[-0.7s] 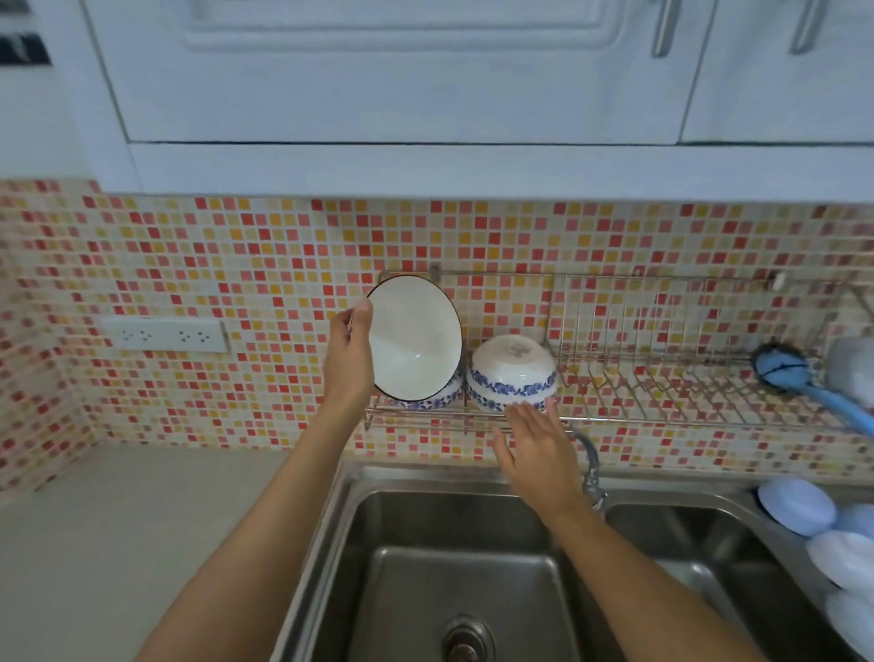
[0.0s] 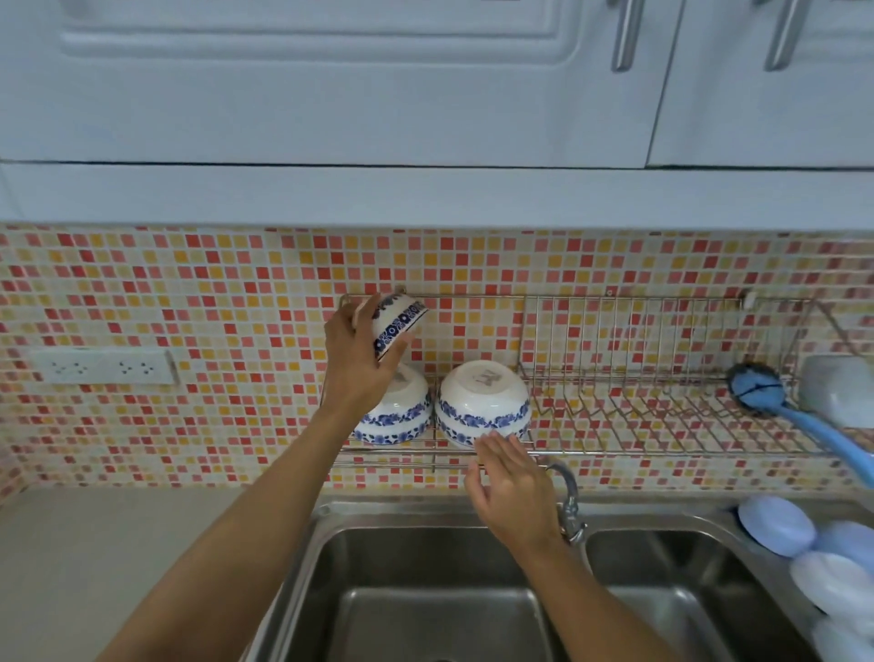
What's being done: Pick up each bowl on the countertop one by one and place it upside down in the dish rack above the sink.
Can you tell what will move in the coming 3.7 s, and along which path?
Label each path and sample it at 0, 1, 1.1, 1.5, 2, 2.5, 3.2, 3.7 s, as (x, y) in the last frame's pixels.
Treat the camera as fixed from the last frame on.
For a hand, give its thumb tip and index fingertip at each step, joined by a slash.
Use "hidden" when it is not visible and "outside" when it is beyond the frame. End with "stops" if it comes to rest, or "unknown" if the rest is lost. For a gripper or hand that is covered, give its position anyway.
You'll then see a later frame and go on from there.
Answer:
white bowl with blue pattern and dark rim: (392, 325) (390, 383) (389, 384) (388, 385) (389, 387) stops
left hand: (407, 333)/(378, 296) (426, 404)/(412, 365) (426, 404)/(406, 360) (419, 415)/(402, 363) (416, 422)/(407, 372) (410, 424)/(414, 382) (396, 425)/(367, 383) (345, 471)/(334, 429)
right hand: (474, 466)/(479, 447) (474, 470)/(477, 448) (474, 470)/(476, 449) (472, 469)/(477, 446) (474, 433)/(490, 400) (470, 429)/(499, 376) (473, 461)/(507, 415) (475, 487)/(510, 432)

